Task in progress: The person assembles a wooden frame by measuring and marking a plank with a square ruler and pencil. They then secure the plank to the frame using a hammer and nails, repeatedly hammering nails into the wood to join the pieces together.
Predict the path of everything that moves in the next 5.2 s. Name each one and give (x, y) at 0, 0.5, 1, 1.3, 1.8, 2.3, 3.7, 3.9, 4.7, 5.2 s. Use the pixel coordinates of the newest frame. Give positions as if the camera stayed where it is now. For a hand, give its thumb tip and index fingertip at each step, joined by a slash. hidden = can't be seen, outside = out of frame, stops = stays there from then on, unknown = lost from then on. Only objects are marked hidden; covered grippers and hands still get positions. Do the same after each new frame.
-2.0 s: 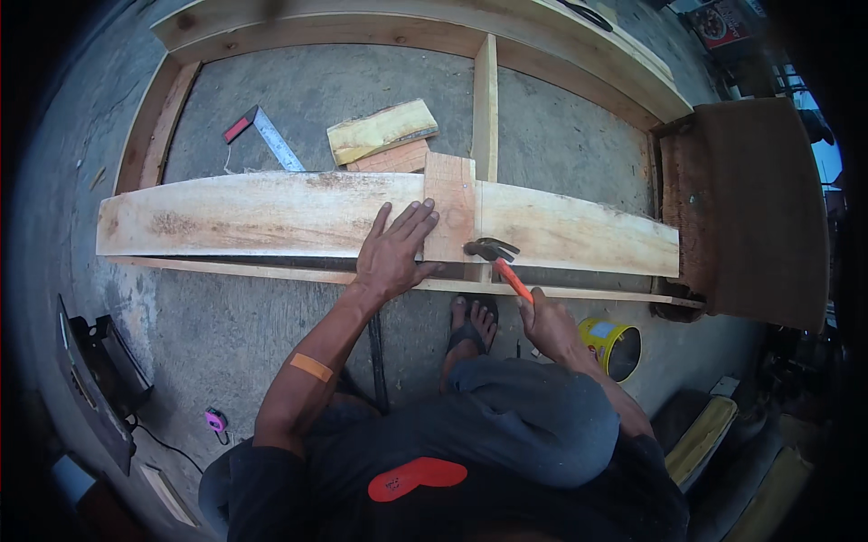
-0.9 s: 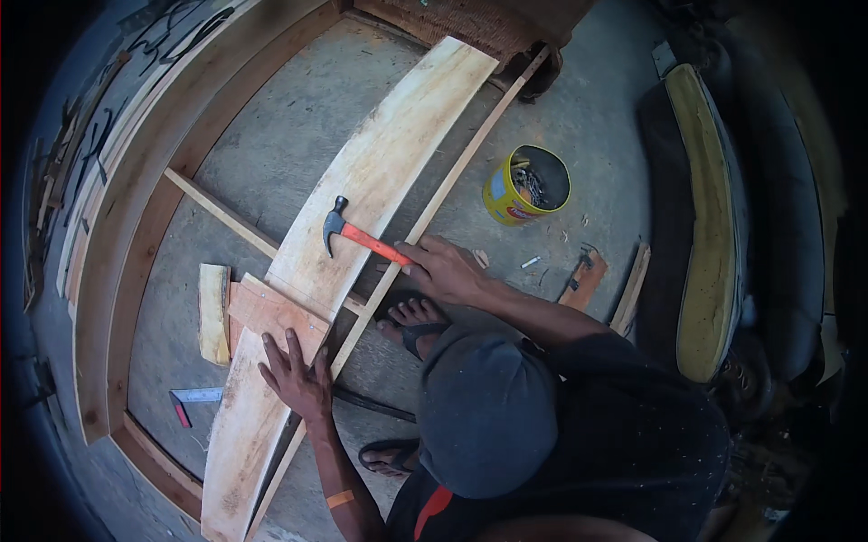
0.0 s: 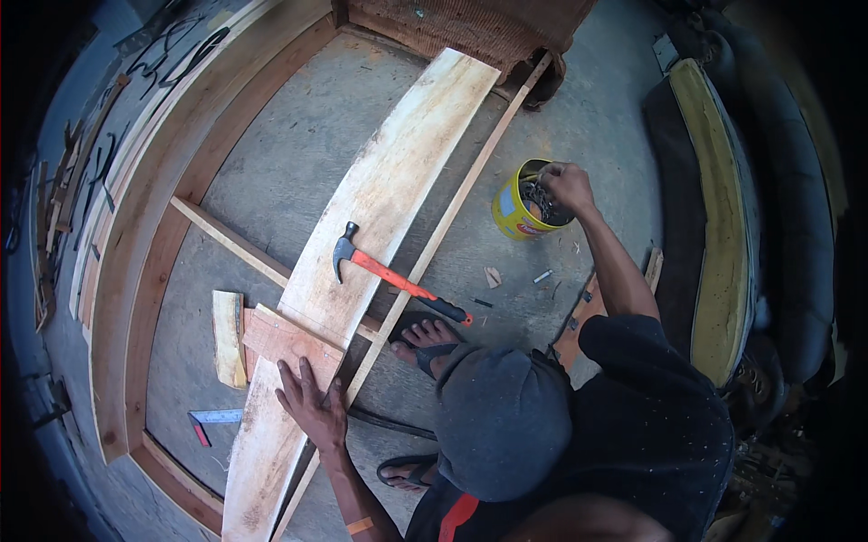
claw hammer with orange handle: (387, 275) (387, 275) (384, 252) (321, 323) (310, 341) (278, 344) (308, 350) (330, 280) (387, 261) (365, 236)
long pale wooden plank: (332, 278) (332, 278) (332, 278) (332, 278) (332, 278) (332, 278) (332, 278) (332, 278) (332, 278) (277, 356)
short reddish wooden block: (293, 347) (293, 347) (293, 347) (293, 347) (293, 347) (293, 347) (293, 347) (293, 347) (293, 347) (324, 358)
small metal nail: (541, 173) (361, 351) (282, 343) (287, 342) hidden hidden hidden hidden hidden hidden
left hand: (332, 381)/(302, 358) (363, 358)/(355, 340) (282, 349)/(278, 342) (288, 351)/(284, 344) (291, 352)/(287, 347) (313, 356)/(269, 358) (336, 355)/(267, 362) (332, 360)/(269, 369) (301, 392)/(280, 364) (259, 370)/(251, 351)
right hand: (538, 179)/(539, 179) (368, 347)/(357, 339) (422, 292)/(422, 272) (364, 335)/(354, 315) (351, 343)/(336, 322) (330, 354)/(315, 328) (328, 343)/(342, 319) (312, 368)/(317, 344) (422, 292)/(429, 291) (407, 273)/(419, 275)

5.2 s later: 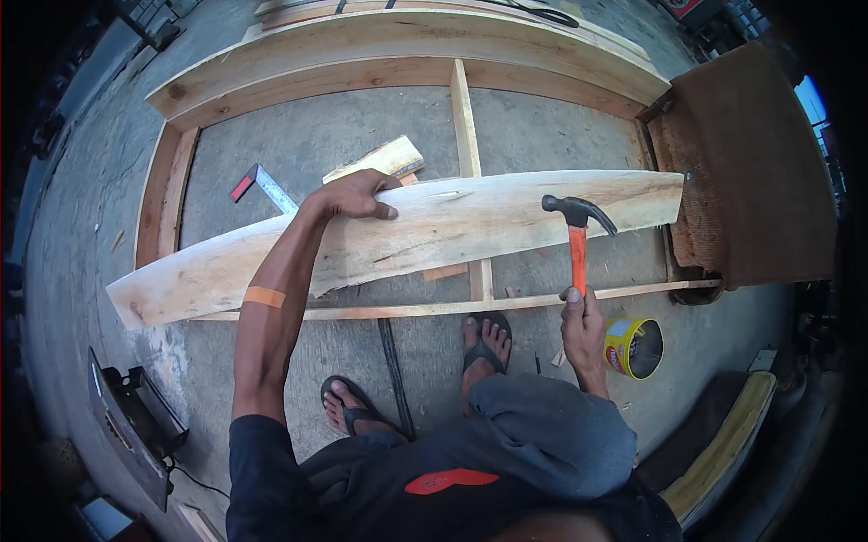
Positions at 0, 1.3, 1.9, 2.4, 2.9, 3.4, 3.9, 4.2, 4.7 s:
claw hammer with orange handle: (576, 247) (525, 283) (516, 265) (560, 287) (547, 282) (586, 258) (543, 228) (561, 211) (529, 246)
long pale wooden plank: (414, 228) (428, 229) (426, 228) (432, 228) (455, 228) (430, 229) (433, 232) (439, 229) (442, 231)
short reddish wooden block: (443, 271) (465, 271) (465, 272) (467, 276) (486, 277) (492, 275) stops
left hand: (394, 217)/(398, 202) (440, 194)/(423, 195) (442, 193)/(423, 191) (451, 188)/(435, 184) (451, 178)/(422, 184) (440, 181)/(410, 192) (443, 176)/(415, 189) (440, 179)/(411, 196) (436, 182)/(408, 198)
right hand: (573, 293)/(565, 302) (527, 292)/(539, 281) (545, 293)/(553, 296) (560, 325)/(564, 331) (551, 322)/(555, 321) (551, 277)/(561, 259) (560, 271)/(570, 274) (563, 262)/(569, 270) (537, 286)/(546, 286)

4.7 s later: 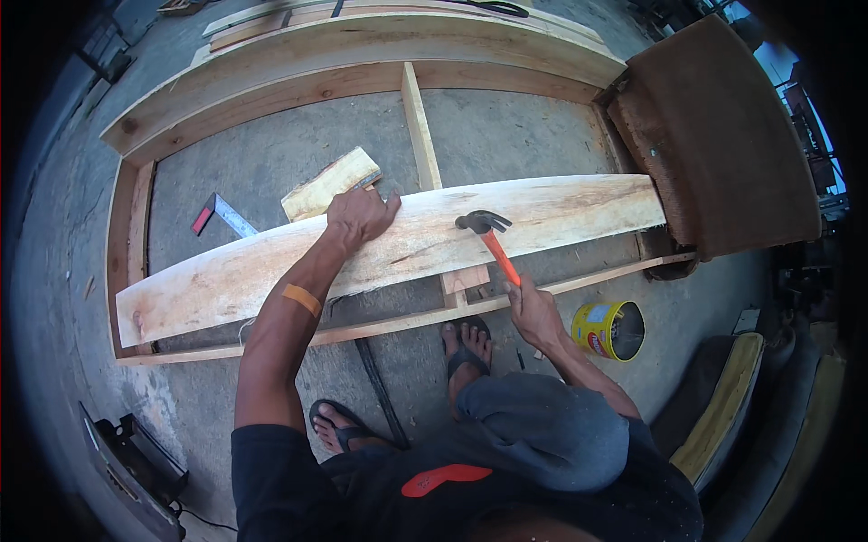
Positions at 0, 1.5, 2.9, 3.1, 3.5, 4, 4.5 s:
claw hammer with orange handle: (496, 249) (480, 210) hidden (555, 407) stops
long pale wooden plank: (407, 240) (401, 245) (422, 239) (406, 243) (421, 270) (425, 311) (424, 323)
short reddish wooden block: (465, 278) (452, 286) (452, 283) (442, 286) (448, 215) (440, 280) (445, 301)
left hand: (395, 192)/(368, 212) (380, 201)/(357, 225) (374, 180)/(353, 156) (348, 242)/(327, 232) (349, 282)/(301, 254) (339, 339)/(302, 317) (336, 360)/(331, 335)
right hand: (509, 287)/(518, 285) (502, 251)/(514, 255) (526, 412)/(525, 409) (556, 337)/(566, 314) (550, 244)/(543, 203) (552, 290)/(543, 265) (567, 303)/(562, 287)

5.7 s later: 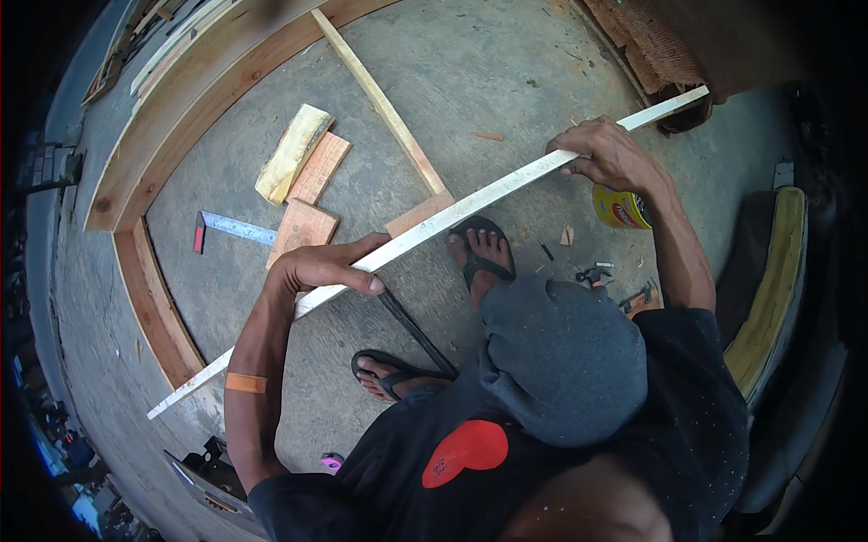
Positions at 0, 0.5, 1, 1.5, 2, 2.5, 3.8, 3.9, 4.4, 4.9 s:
long pale wooden plank: (437, 225) (506, 174) (514, 153) (525, 145) (494, 161) (473, 219) (460, 249) stops
short reddish wooden block: (418, 214) (406, 216) (396, 218) (398, 218) (374, 220) (411, 222) stops
small metal nail: hidden hidden hidden hidden hidden hidden (393, 164) (402, 147) hidden hidden
left hand: (383, 293)/(386, 241) (353, 295)/(359, 242) (331, 296)/(341, 252) (335, 286)/(340, 250) (327, 299)/(343, 252) (361, 299)/(380, 260) (392, 165)/(393, 173) (399, 148)/(400, 155) (690, 160)/(698, 145) unknown
right hand: (566, 171)/(552, 156) (599, 105)/(608, 71) (631, 80)/(641, 105) (623, 89)/(640, 109) (656, 180)/(650, 178) (637, 190)/(640, 196) (579, 91)/(579, 77) (645, 122)/(648, 113) (720, 229)/(721, 224) (628, 189)/(628, 190)

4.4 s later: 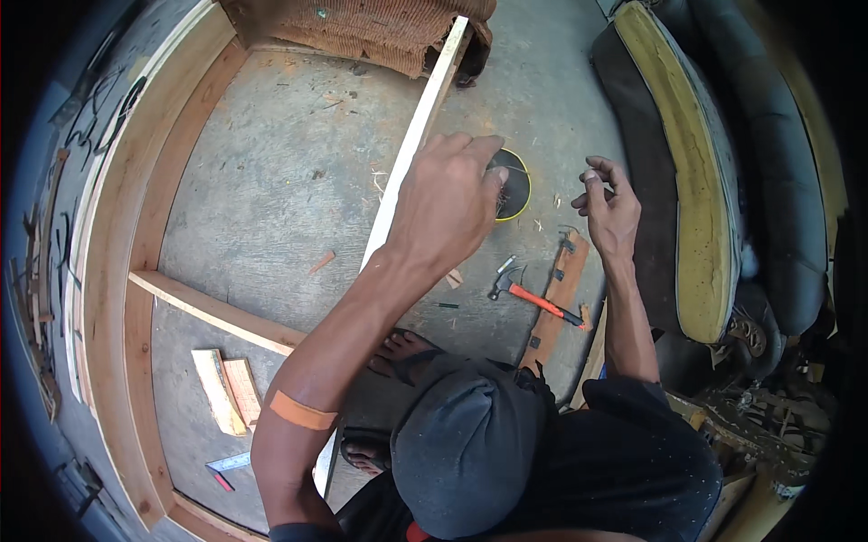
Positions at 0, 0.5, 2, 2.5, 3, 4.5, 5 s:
claw hammer with orange handle: (536, 301) (536, 301) hidden hidden (386, 107) (285, 355) (228, 331)
small metal nail: hidden hidden (290, 375) (329, 383) (338, 377) (279, 408) (279, 408)
left hand: (499, 173)/(498, 141) outside (297, 395)/(284, 378) (326, 383)/(329, 378) (340, 377)/(344, 373) (359, 448)/(321, 418) (352, 444)/(328, 422)
right hand: (591, 173)/(589, 161) (486, 179)/(488, 177) (357, 364)/(345, 353) (542, 259)/(552, 250) (431, 118)/(426, 74) (316, 326)/(296, 323) (264, 309)/(261, 299)

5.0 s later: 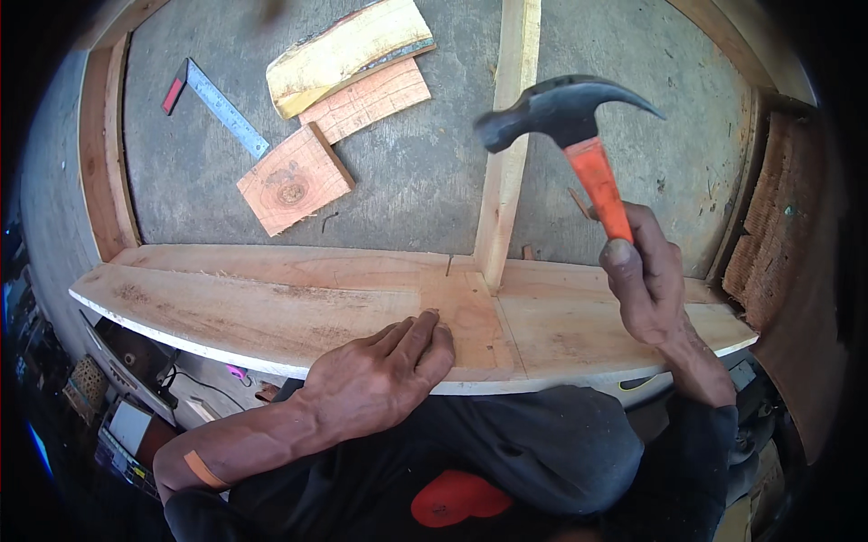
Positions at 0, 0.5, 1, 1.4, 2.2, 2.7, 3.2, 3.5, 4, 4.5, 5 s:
claw hammer with orange handle: (594, 173) (715, 169) (501, 256) (555, 200) (675, 196) (564, 189) (533, 226) (587, 193) (564, 140) (505, 275) (698, 111)
right hand: (624, 247)/(613, 207) (638, 226)/(617, 220) (549, 292)/(550, 272) (605, 243)/(602, 217) (596, 273)/(592, 247) (602, 249)/(596, 219) (572, 260)/(574, 255) (635, 240)/(611, 227) (607, 186)/(596, 190) (557, 281)/(563, 270) (656, 183)/(628, 173)

